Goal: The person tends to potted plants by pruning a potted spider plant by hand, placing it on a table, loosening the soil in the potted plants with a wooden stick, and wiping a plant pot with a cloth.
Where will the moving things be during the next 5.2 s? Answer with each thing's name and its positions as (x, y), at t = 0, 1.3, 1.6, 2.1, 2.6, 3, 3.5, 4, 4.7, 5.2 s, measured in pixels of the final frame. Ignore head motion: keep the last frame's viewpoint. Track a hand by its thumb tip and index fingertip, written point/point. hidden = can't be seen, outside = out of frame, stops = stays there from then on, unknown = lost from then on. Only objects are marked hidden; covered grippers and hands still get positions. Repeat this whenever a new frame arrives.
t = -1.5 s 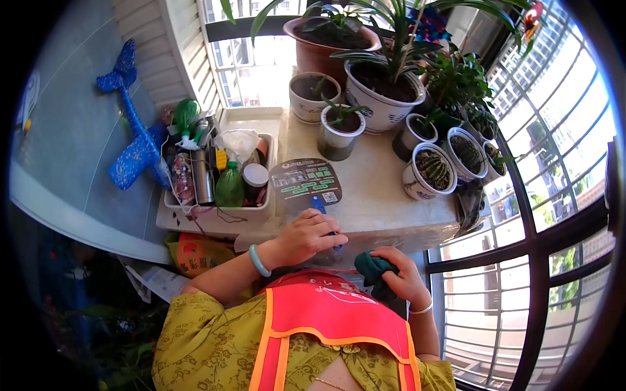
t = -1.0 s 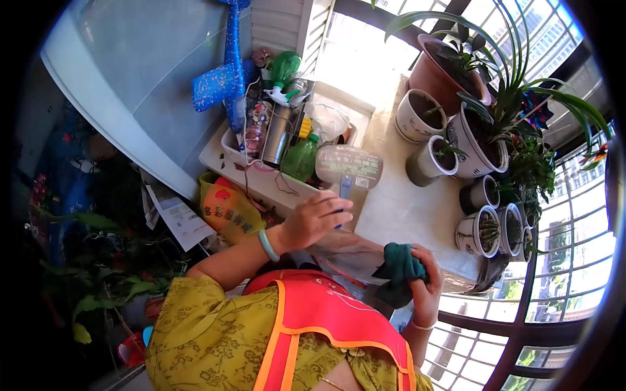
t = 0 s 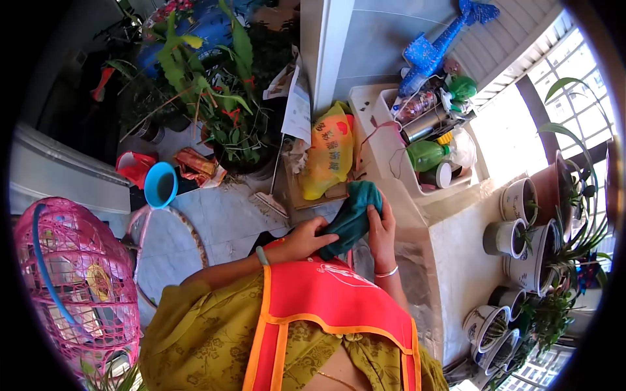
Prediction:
dark green cloth: (352, 217) hidden hidden (467, 223) (467, 223) (467, 223) (467, 223) (467, 223) hidden hidden
left hand: (336, 241)/(333, 231) (228, 278)/(234, 281) (211, 259)/(215, 263) (151, 231)/(155, 237) (141, 180)/(144, 187) (128, 158)/(130, 164) (136, 104)/(136, 110) (146, 98)/(147, 97) (180, 58)/(181, 60) (205, 30)/(204, 33)
right hand: (372, 205)/(375, 189) (235, 205)/(227, 199) (202, 185)/(198, 180) (121, 99)/(121, 91) (115, 107)/(115, 107) (117, 99)/(118, 100) (130, 74)/(133, 72) (144, 54)/(149, 49) (160, 49)/(166, 47) (166, 42)/(171, 43)

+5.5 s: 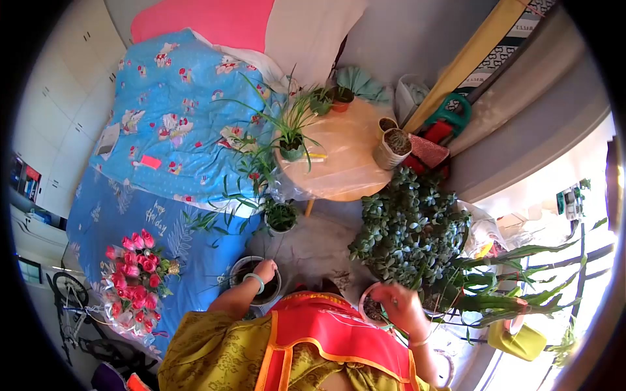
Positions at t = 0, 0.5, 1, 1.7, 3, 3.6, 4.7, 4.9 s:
spider plant in green pot: (291, 148) (291, 148) (291, 148) (291, 148) (309, 149) (383, 169) (384, 374) (373, 375)
left hand: (273, 267)/(275, 268) (300, 266)/(300, 269) (314, 234)/(311, 237) (293, 154)/(292, 153) (306, 145)/(301, 143) (344, 145)/(349, 143) (416, 353)/(400, 375) (407, 361)/(386, 380)
right hand: (383, 296)/(379, 293) (541, 301)/(529, 313) (536, 256)/(536, 268) (332, 125)/(328, 129) (317, 151)/(315, 148) (412, 177)/(403, 176) outside outside

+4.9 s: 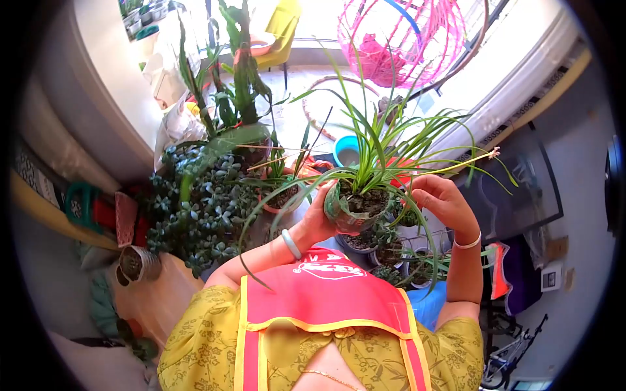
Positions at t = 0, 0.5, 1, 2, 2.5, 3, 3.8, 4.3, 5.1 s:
spider plant in green pot: (357, 203) (344, 166) (333, 160) (337, 166) (335, 165) (324, 169) (367, 131) (374, 121) (331, 68)
left hand: (329, 181)/(357, 186) (311, 150)/(345, 153) (307, 150)/(330, 147) (313, 153)/(330, 150) (307, 152)/(332, 151) (297, 152)/(328, 152) (354, 119)/(372, 124) (362, 112)/(380, 115) (312, 66)/(327, 64)
right hand: (414, 193)/(406, 190) (368, 248)/(367, 247) (329, 152)/(317, 131) (339, 159)/(340, 153) (347, 155)/(348, 147) (357, 179)/(360, 178) (383, 127)/(384, 128) (394, 108)/(395, 106) (370, 34)/(373, 35)

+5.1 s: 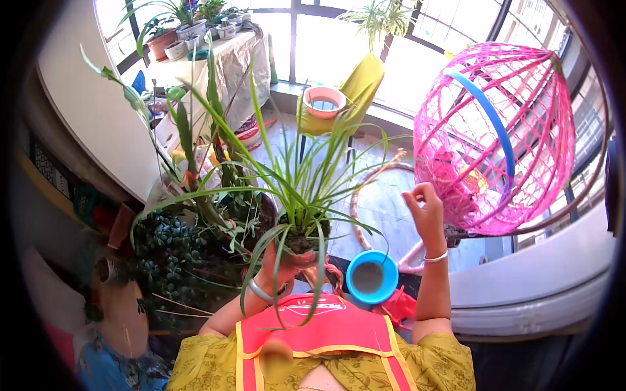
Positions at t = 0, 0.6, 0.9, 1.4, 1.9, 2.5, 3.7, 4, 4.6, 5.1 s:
spider plant in green pot: (301, 239) (339, 187) (339, 157) (322, 112) (316, 82) (312, 71) (248, 67) (239, 51) (243, 27) (226, 28)
left hand: (266, 230)/(304, 226) (312, 180)/(335, 175) (313, 151)/(335, 147) (294, 112)/(320, 108) (298, 82)/(316, 77) (295, 73)/(311, 67) (235, 73)/(245, 65) (226, 55)/(233, 50) (233, 29)/(237, 28) (216, 30)/(220, 28)
right hand: (406, 193)/(415, 194) (400, 138)/(397, 128) (384, 111)/(385, 110) (341, 77)/(342, 77) (330, 63)/(329, 62) (323, 48)/(320, 49) (254, 39)/(252, 39) (260, 15)/(259, 16) (248, 34)/(243, 26) (225, 33)/(229, 25)

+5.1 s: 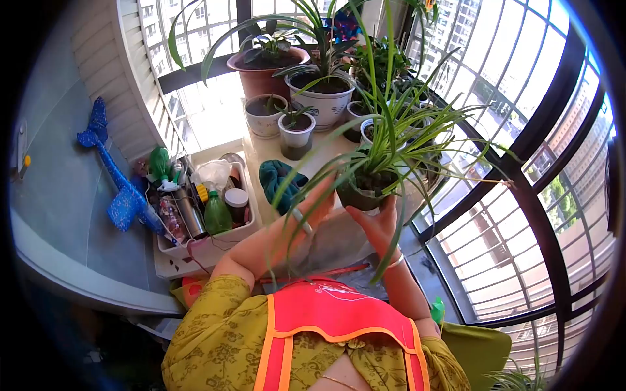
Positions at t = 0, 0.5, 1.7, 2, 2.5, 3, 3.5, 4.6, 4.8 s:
spider plant in green pot: (366, 185) (343, 156) (342, 145) (337, 140) (342, 141) (340, 133) (335, 140) stops
left hand: (344, 162)/(358, 160) (322, 145)/(330, 144) (327, 152)/(321, 141) (326, 149)/(318, 139) (341, 134)/(331, 123) (409, 129)/(415, 123) (321, 229)/(323, 213) (268, 285)/(267, 269) (282, 293)/(278, 280)
right hand: (347, 211)/(378, 180) (329, 172)/(366, 152) (336, 162)/(359, 144) (331, 158)/(352, 143) (332, 158)/(352, 141) (329, 160)/(346, 141) (331, 159)/(350, 142) (276, 199)/(274, 170) (277, 199)/(270, 180)

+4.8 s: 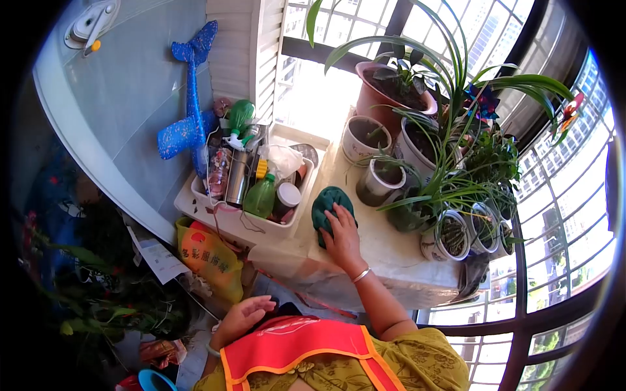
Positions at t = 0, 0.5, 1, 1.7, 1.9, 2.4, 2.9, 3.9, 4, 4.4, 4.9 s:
dark green cloth: (332, 213) (306, 231) (177, 381) (167, 377) (194, 338) (346, 251) (334, 257) (334, 257) (334, 257) (334, 257) hidden
left hand: (265, 314)/(271, 299) (256, 329)/(257, 312) (171, 379)/(172, 365) (158, 374)/(158, 363) (180, 365)/(183, 356) (186, 367)/(189, 360) (179, 388)/(180, 386) unknown
right hand: (323, 231)/(329, 210) (320, 242)/(328, 235) (190, 385)/(177, 382) (176, 379)/(158, 366) (203, 342)/(190, 322) (312, 257)/(317, 240) (192, 375)/(184, 372) outside (108, 390)/(107, 388) unknown

